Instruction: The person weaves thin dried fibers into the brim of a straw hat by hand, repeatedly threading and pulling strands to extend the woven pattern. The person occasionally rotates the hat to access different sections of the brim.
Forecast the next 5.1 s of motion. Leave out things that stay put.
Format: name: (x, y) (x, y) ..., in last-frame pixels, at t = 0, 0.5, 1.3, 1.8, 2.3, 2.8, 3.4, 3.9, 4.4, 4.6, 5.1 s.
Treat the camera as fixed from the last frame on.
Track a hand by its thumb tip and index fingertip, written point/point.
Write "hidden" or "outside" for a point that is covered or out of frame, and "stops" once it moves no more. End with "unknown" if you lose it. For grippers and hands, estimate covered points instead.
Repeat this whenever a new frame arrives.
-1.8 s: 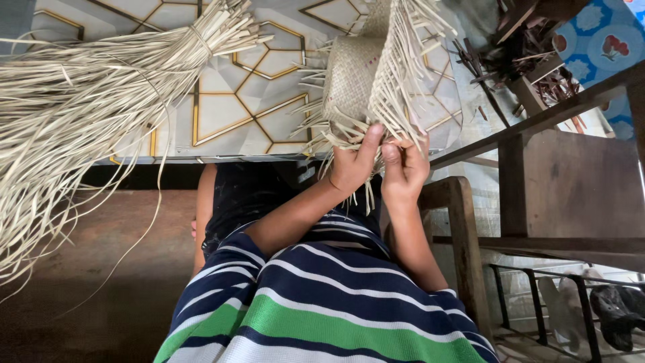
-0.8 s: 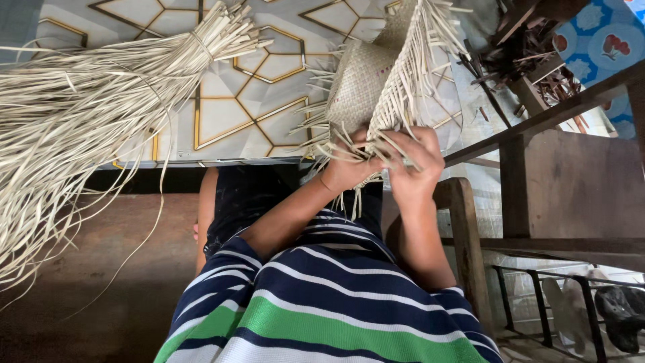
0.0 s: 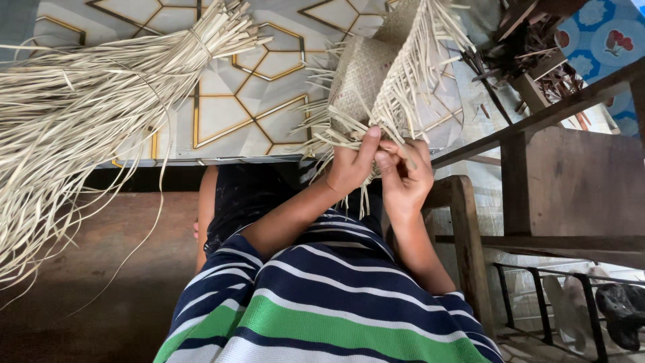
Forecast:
left hand: (375, 132)/(380, 123) (387, 139)/(382, 123) (384, 135)/(383, 121) (388, 131)/(385, 111) (395, 137)/(399, 127) (390, 137)/(397, 126) (386, 121)/(397, 114) (389, 136)/(384, 143) (384, 137)/(381, 138) (386, 136)/(382, 133) (386, 129)/(383, 129)
right hand: (378, 151)/(385, 141) (399, 134)/(397, 137) (388, 145)/(390, 122) (383, 149)/(397, 143) (399, 139)/(406, 141) (409, 129)/(415, 128) (401, 135)/(407, 121) (401, 146)/(407, 138) (401, 139)/(397, 131) (402, 137)/(399, 127) (401, 133)/(402, 129)

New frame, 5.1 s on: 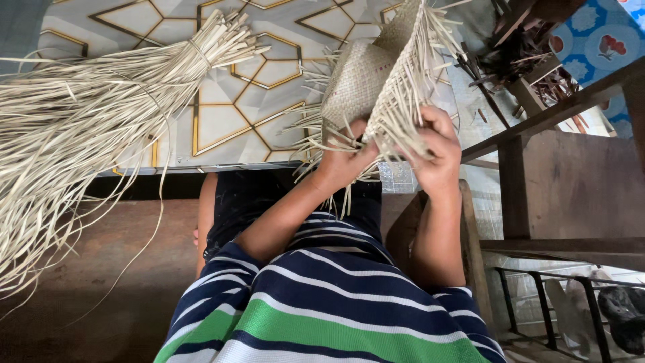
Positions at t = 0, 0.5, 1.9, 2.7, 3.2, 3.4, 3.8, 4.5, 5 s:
woven straw hat: (377, 81) (380, 82) (361, 70) (362, 73) (366, 73) (369, 74) (368, 75) (356, 77) (358, 79)
left hand: (381, 133)/(379, 133) (368, 116)/(353, 96) (361, 103)/(354, 91) (365, 105)/(371, 108) (372, 107)/(374, 114) (379, 110)/(378, 117) (370, 115)/(371, 113) (351, 115)/(350, 115) (367, 121)/(368, 112)
right hand: (396, 137)/(397, 133) (381, 127)/(380, 121) (368, 127)/(370, 123) (372, 124)/(376, 127) (377, 128)/(383, 126) (386, 123)/(384, 125) (463, 116)/(457, 124) (356, 221)/(359, 223) (374, 147)/(379, 138)

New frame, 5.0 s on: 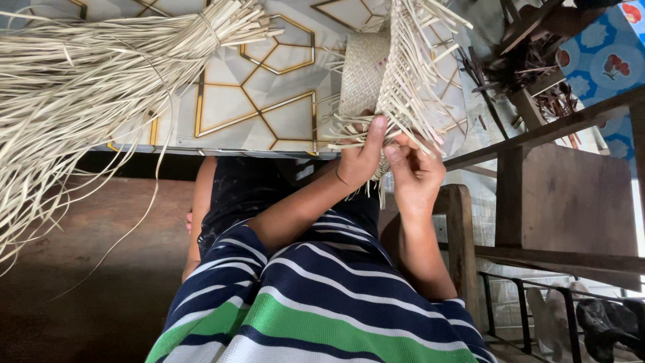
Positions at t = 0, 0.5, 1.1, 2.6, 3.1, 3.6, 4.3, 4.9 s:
woven straw hat: (381, 76) (394, 78) (383, 64) (352, 83) (338, 82) (320, 80) (320, 81) (322, 85)
left hand: (386, 119)/(387, 111) (387, 113)/(393, 137) (369, 101)/(366, 117) (400, 114)/(389, 125) (370, 116)/(363, 127) (328, 117)/(331, 124) (343, 120)/(347, 133) (339, 123)/(345, 136)
right hand: (389, 147)/(395, 139) (402, 128)/(400, 137) (380, 131)/(376, 136) (405, 125)/(413, 124) (383, 135)/(381, 141) (358, 132)/(353, 125) (361, 129)/(362, 134) (354, 140)/(353, 135)

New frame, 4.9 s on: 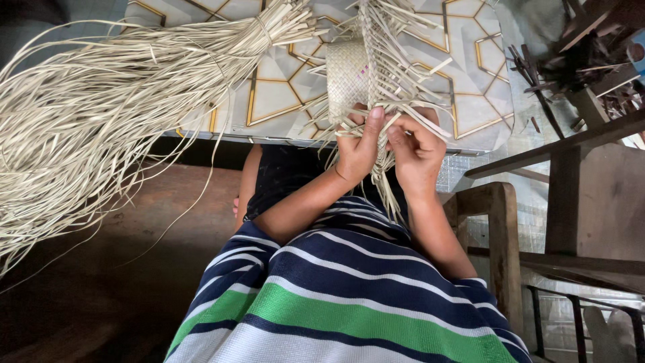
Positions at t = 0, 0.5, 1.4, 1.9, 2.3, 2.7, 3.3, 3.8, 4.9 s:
woven straw hat: (363, 73) (369, 72) (368, 73) (376, 74) (371, 72) (368, 70) (371, 72) (375, 68) (386, 68)
left hand: (377, 107)/(383, 120) (386, 109)/(384, 124) (388, 111)/(389, 126) (405, 116)/(406, 130) (387, 112)/(389, 109) (384, 104)/(391, 117) (389, 114)/(392, 125) (400, 118)/(386, 93) (394, 107)/(391, 112)
right hand: (392, 125)/(390, 119) (398, 124)/(400, 129) (401, 123)/(406, 120) (425, 110)/(426, 118) (426, 97)/(424, 98) (408, 117)/(406, 115) (401, 125)/(402, 116) (403, 118)/(406, 112) (412, 120)/(411, 116)

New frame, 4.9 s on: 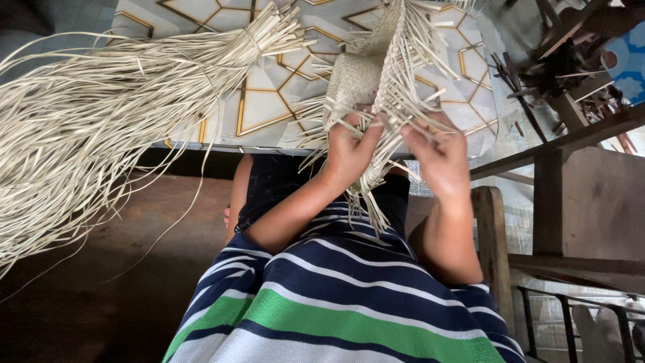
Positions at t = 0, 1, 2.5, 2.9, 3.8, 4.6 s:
woven straw hat: (373, 79) (352, 69) (367, 81) (371, 80) (375, 86) (379, 89)
left hand: (382, 116)/(379, 120) (388, 93)/(384, 98) (401, 115)/(398, 126) (406, 113)/(400, 119) (409, 125)/(403, 134) (417, 132)/(409, 137)
right hand: (399, 129)/(398, 124) (391, 132)/(397, 132) (415, 130)/(416, 129) (410, 132)/(410, 139) (416, 137)/(419, 136) (423, 134)/(423, 135)

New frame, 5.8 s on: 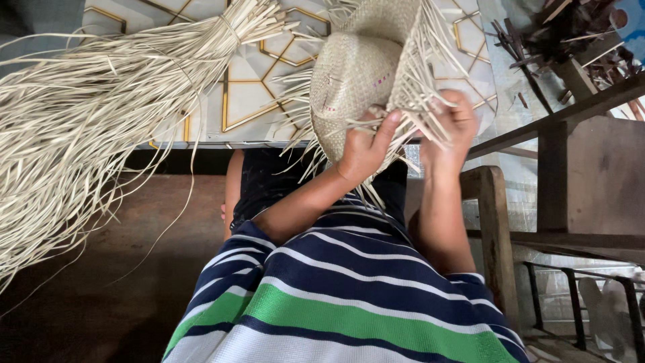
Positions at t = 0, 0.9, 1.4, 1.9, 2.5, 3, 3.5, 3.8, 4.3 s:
woven straw hat: (367, 79) (340, 41) (334, 45) (340, 37) (331, 36) (325, 42) (320, 40) (322, 22) (343, 32)
left hand: (402, 116)/(395, 118) (385, 86)/(389, 78) (382, 82)/(373, 78) (389, 77)/(381, 76) (377, 80)/(379, 77) (352, 96)/(359, 76) (349, 85)/(352, 74) (363, 31)/(344, 59) (391, 63)/(380, 77)
right hand: (433, 97)/(432, 99) (420, 122)/(420, 120) (420, 99)/(415, 101) (397, 79)/(399, 73) (371, 97)/(375, 91) (367, 91)/(375, 85) (369, 104)/(372, 93) (416, 77)/(410, 75) (375, 107)/(390, 73)

